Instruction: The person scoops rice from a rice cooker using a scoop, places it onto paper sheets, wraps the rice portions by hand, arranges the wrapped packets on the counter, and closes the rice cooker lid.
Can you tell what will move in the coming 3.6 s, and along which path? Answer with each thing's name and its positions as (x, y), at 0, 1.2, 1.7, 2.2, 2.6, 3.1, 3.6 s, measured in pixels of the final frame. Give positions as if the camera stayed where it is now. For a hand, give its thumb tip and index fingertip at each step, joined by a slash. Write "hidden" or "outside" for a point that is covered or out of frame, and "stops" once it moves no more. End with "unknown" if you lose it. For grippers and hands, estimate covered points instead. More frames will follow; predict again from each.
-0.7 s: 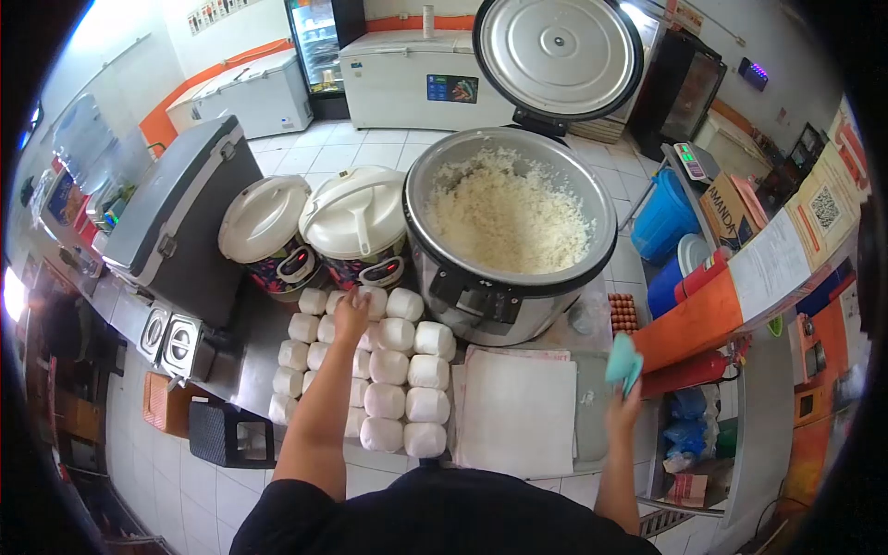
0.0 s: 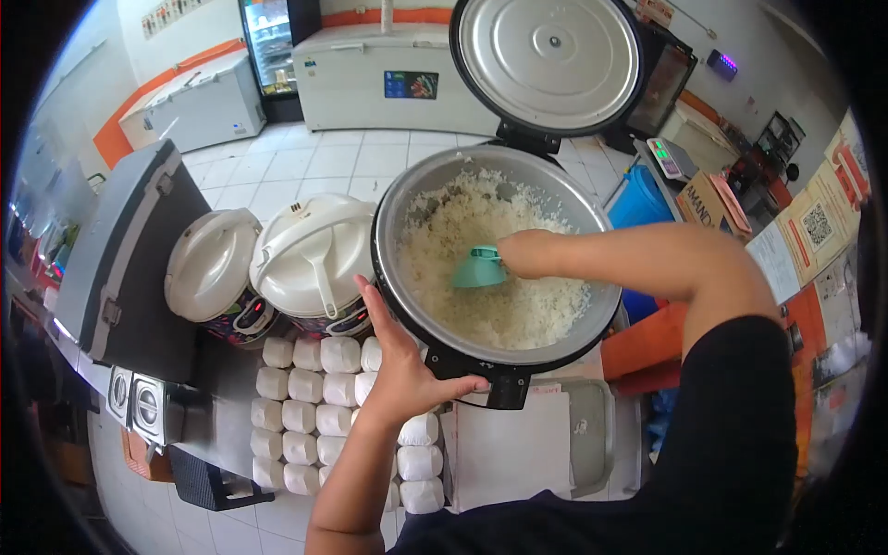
teal plastic rice scoop: (481, 269) (480, 235) (463, 307) (492, 309) (515, 268) (480, 312) (566, 346)
right hand: (515, 267)/(519, 265) (511, 243)/(514, 245) (511, 316)/(522, 318) (539, 322)/(553, 323) (557, 289)/(562, 291) (527, 329)/(547, 327) (601, 381)/(591, 388)

